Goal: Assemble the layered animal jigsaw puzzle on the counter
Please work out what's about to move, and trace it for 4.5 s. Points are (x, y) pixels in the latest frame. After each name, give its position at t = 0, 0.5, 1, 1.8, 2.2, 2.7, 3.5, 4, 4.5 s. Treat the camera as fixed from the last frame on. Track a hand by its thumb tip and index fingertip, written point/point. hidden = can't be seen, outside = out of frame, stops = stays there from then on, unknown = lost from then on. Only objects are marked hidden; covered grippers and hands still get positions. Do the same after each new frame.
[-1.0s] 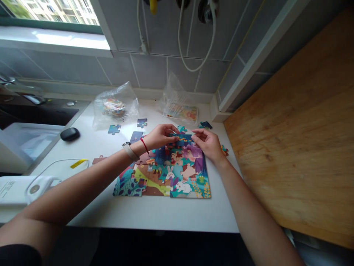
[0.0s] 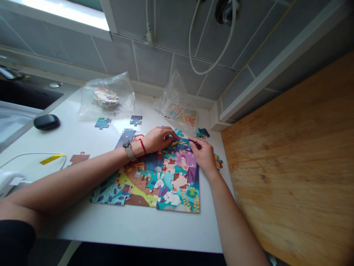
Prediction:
left hand: (173, 138)/(177, 139) (171, 138)/(179, 139) (168, 139)/(178, 142) (167, 138)/(176, 140) (166, 136)/(174, 136) (168, 137)/(174, 137) (169, 134)/(169, 137) (166, 149)/(171, 137) (165, 147)/(170, 137)
right hand: (191, 142)/(187, 139) (189, 141)/(185, 138) (187, 143)/(185, 137) (183, 147)/(179, 144) (191, 144)/(187, 140) (197, 148)/(192, 145) (184, 174)/(183, 147) stops

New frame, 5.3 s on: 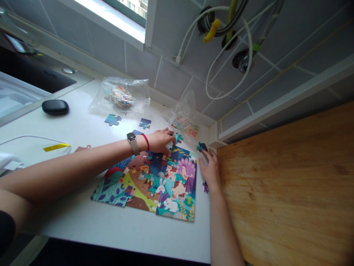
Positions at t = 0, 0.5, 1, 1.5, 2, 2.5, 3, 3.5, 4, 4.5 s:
teal puzzle piece: (179, 138) (179, 138) (178, 136) (173, 136) (170, 135) (169, 133) (184, 173) (181, 178) stops
orange and navy puzzle piece: hidden hidden (171, 133) (165, 136) (162, 136) (159, 136) (156, 136) stops
left hand: (169, 155)/(174, 145) (169, 156)/(177, 145) (174, 144)/(176, 143) (165, 141)/(168, 142) (166, 138)/(176, 131) (169, 134)/(173, 130) (189, 181)/(182, 181) (179, 185)/(183, 174) (171, 189)/(183, 187) (172, 190)/(183, 187)

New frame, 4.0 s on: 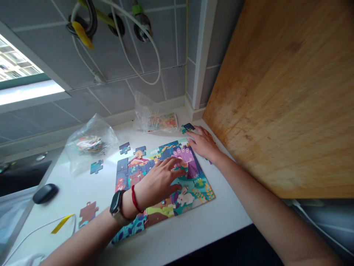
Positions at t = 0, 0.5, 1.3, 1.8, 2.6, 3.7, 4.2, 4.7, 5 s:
left hand: (178, 185)/(187, 175) (180, 186)/(187, 175) (178, 198)/(179, 189) (197, 236)/(196, 190) (192, 209)/(196, 189) (194, 214)/(195, 188) (194, 204)/(195, 188) (154, 164)/(154, 150) (138, 158)/(138, 144)

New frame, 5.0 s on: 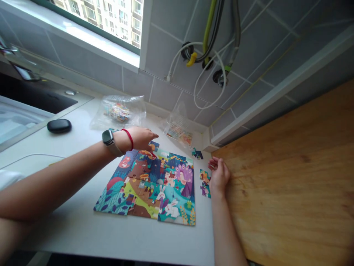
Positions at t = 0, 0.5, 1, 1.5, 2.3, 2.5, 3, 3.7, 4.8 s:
orange honey pot puzzle piece: (207, 180) (207, 180) (208, 181) (207, 179) (125, 180) (125, 180) (128, 180) stops
left hand: (152, 151)/(157, 139) (155, 137)/(158, 135) (147, 150)/(150, 152) (147, 150)/(149, 152) (121, 162)/(133, 155) (122, 173)/(134, 166) (123, 186)/(128, 176) (125, 188)/(128, 178) (125, 189)/(127, 179)
right hand: (223, 159)/(215, 160) (204, 180)/(208, 171) (204, 181)/(206, 174) (202, 178)/(206, 172) (132, 183)/(136, 184) (135, 187)/(134, 184) (135, 188)/(132, 185) (139, 184)/(136, 183) (139, 183)/(135, 185)

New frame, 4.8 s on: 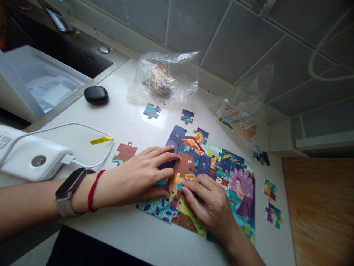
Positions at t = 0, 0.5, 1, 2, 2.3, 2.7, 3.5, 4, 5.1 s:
orange honey pot puzzle piece: (175, 183) (175, 184) (175, 183) (175, 184) (175, 184) (175, 184) (176, 183) (176, 183) (185, 186)
left hand: (168, 191)/(171, 178) (168, 191)/(172, 178) (164, 192)/(170, 177) (155, 203)/(177, 174) (156, 204)/(179, 169) (155, 204)/(181, 170) (156, 202)/(174, 176) (155, 204)/(176, 176) (155, 204)/(177, 174)
right hand: (186, 188)/(181, 189) (181, 192)/(178, 188) (178, 197)/(176, 188) (178, 199)/(174, 186) (177, 198)/(174, 185) (178, 200)/(184, 180) (180, 199)/(179, 196) (186, 199)/(177, 192) (192, 198)/(189, 204)

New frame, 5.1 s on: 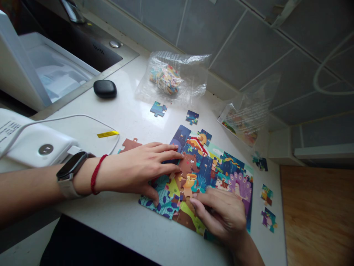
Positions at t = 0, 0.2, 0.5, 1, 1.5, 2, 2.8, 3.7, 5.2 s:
left hand: (157, 201)/(180, 173) (156, 200)/(181, 172) (156, 200)/(180, 172) (157, 200)/(181, 172) (156, 200)/(180, 173) (157, 199)/(181, 172) (157, 198)/(183, 173) (161, 199)/(183, 173) (122, 152)/(136, 131)
right hand: (194, 197)/(192, 202) (191, 198)/(187, 186) (190, 196)/(187, 185) (187, 199)/(189, 184) (189, 195)/(189, 183) (199, 181)/(200, 168) (195, 194)/(197, 165) (187, 189)/(191, 163) (238, 178)/(219, 180)

